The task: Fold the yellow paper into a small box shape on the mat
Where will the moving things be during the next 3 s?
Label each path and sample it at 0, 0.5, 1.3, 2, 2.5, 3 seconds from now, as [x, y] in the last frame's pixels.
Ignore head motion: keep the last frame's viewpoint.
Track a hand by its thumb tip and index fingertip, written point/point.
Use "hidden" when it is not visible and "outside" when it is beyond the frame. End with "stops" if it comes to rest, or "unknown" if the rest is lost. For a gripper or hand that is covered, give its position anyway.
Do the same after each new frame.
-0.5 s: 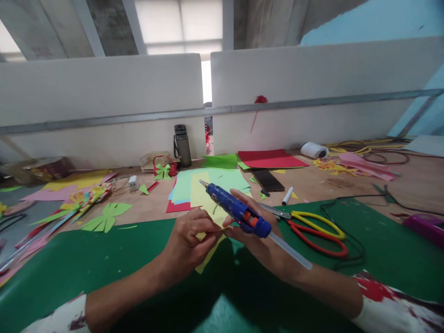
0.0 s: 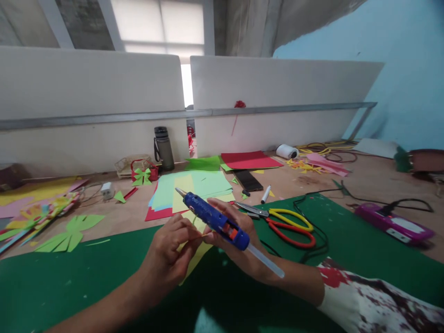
blue hot glue gun: [216, 220] [217, 217] [218, 216] [245, 199] [262, 223] [262, 221]
folded yellow paper box: [196, 250] [201, 249] [199, 249] [199, 236] [212, 239] [208, 240]
left hand: [199, 237]/[203, 246] [199, 236]/[205, 241] [202, 237]/[204, 245] [193, 206]/[192, 213] [209, 211]/[201, 212] [200, 213]/[192, 213]
right hand: [204, 235]/[207, 201] [206, 233]/[206, 203] [211, 231]/[208, 202] [253, 213]/[250, 185] [281, 223]/[268, 208] [292, 234]/[267, 214]

